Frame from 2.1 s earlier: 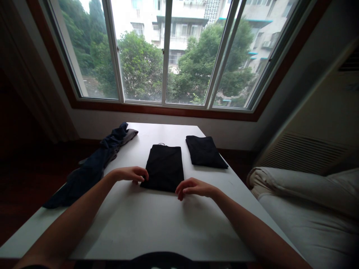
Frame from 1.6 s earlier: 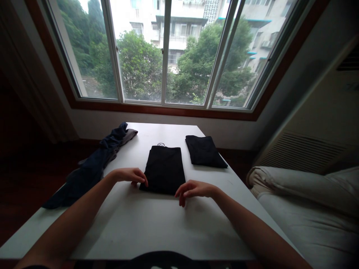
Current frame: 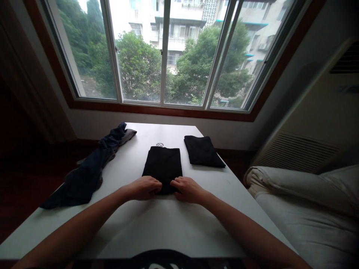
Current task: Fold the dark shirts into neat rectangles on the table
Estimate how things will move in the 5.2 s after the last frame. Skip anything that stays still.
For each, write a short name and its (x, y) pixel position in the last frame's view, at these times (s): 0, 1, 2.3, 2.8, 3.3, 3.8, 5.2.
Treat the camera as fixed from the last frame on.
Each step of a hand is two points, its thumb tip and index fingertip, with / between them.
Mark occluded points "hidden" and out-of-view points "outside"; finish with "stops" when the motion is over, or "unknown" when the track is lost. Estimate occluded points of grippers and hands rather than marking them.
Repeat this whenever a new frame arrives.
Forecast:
left hand: (152, 192)/(155, 194) (151, 187)/(153, 184) (153, 178)/(152, 180) (156, 193)/(156, 187) (156, 188)/(157, 190) (155, 185)/(162, 184) (152, 176)/(152, 176)
right hand: (177, 193)/(174, 188) (176, 183)/(176, 183) (177, 187)/(174, 183) (169, 190)/(164, 185) (169, 193)/(166, 185) (172, 191)/(173, 188) (179, 180)/(174, 178)

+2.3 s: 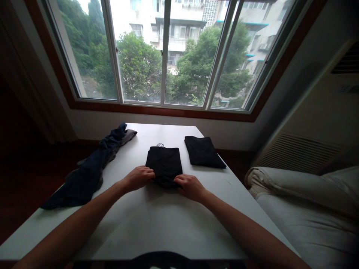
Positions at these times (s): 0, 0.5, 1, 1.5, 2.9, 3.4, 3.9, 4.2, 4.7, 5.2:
left hand: (153, 179)/(152, 181) (156, 194)/(156, 188) (156, 188)/(157, 191) (155, 185)/(162, 185) (152, 176)/(152, 177) (142, 185)/(144, 184) (140, 188)/(142, 186) (140, 187)/(143, 186) (144, 186)/(144, 185) (145, 184)/(144, 183)
right hand: (177, 188)/(174, 184) (170, 191)/(164, 185) (169, 194)/(166, 186) (172, 191)/(173, 189) (179, 180)/(174, 178) (180, 184)/(174, 179) stops

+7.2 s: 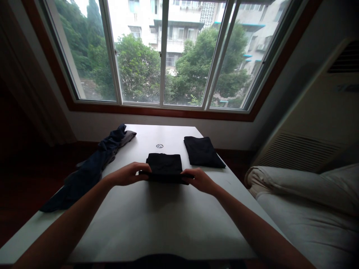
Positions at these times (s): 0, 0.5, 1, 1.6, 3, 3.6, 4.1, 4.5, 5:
black folded shirt: (165, 168) (198, 190) (220, 110) (216, 141) (198, 144) stops
navy button-up shirt: (89, 172) (89, 172) (89, 172) (89, 172) (91, 165) (106, 162) (141, 169) (155, 190) (153, 193)
left hand: (149, 177)/(149, 178) (173, 136)/(168, 136) (200, 103)/(201, 103) (197, 160)/(199, 160) (110, 153)/(106, 151) (131, 157)/(128, 157) (165, 186)/(163, 185) (166, 169)/(165, 171) (135, 151)/(133, 154)
right hand: (183, 178)/(180, 178) (216, 137)/(213, 135) (234, 101)/(233, 102) (223, 159)/(220, 160) (187, 156)/(190, 150) (193, 157)/(198, 151) (192, 153)/(197, 148) (189, 151)/(189, 150) (147, 178)/(144, 168)

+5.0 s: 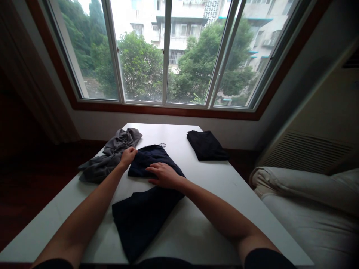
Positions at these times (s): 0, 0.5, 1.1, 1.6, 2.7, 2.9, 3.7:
navy button-up shirt: (157, 196) (162, 192) (164, 192) (161, 197) (161, 207) (160, 206) (153, 195)
left hand: (137, 151)/(136, 154) (137, 155)/(137, 154) (154, 166)/(156, 158) (156, 168)/(159, 158) (159, 164)/(159, 162) (158, 163)/(155, 153) unknown
right hand: (150, 179)/(147, 169) (181, 148)/(178, 149) (178, 153)/(179, 144) (172, 163)/(172, 161) (169, 158)/(170, 160) (172, 156)/(172, 157) (181, 149)/(183, 150)

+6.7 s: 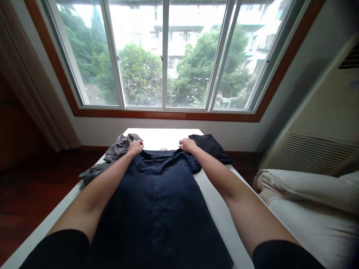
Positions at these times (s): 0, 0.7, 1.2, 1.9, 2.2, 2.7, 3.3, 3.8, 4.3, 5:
navy button-up shirt: (157, 205) (160, 197) (159, 193) (159, 193) (159, 193) (160, 196) (160, 187) (160, 190) stops
left hand: (146, 143)/(144, 146) (154, 148)/(152, 145) (153, 156)/(151, 153) (154, 153)/(150, 149) (153, 151)/(151, 147) (184, 175)/(186, 167) (197, 194)/(199, 180) (201, 212)/(205, 194) (203, 222)/(207, 202) (200, 218)/(206, 201)
right hand: (179, 146)/(181, 145) (171, 143)/(170, 143) (165, 156)/(167, 152) (166, 152)/(168, 148) (167, 149)/(168, 146) (194, 148)/(198, 146) (199, 144)/(199, 143) (197, 143)/(198, 141) (192, 141)/(193, 142) (175, 154)/(178, 150)

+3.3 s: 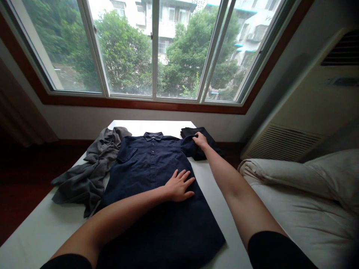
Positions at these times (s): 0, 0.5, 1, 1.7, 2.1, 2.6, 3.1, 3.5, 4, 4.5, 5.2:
navy button-up shirt: (154, 187) (154, 190) (155, 191) (154, 191) (155, 196) (154, 194) (156, 195) (159, 195) (159, 195) (159, 195) hidden
left hand: (195, 194)/(196, 178) (202, 216)/(203, 195) (205, 229)/(207, 204) (201, 224)/(205, 203) (156, 157)/(157, 154) (124, 152)/(123, 151) unknown
right hand: (194, 139)/(194, 138) (193, 138)/(193, 135) (187, 136)/(188, 136) (168, 149)/(171, 145) (170, 147)/(171, 145) (171, 149)/(171, 149) (172, 150)/(171, 148) (172, 151)/(172, 147) (173, 150)/(174, 145) (170, 148)/(174, 143) unknown

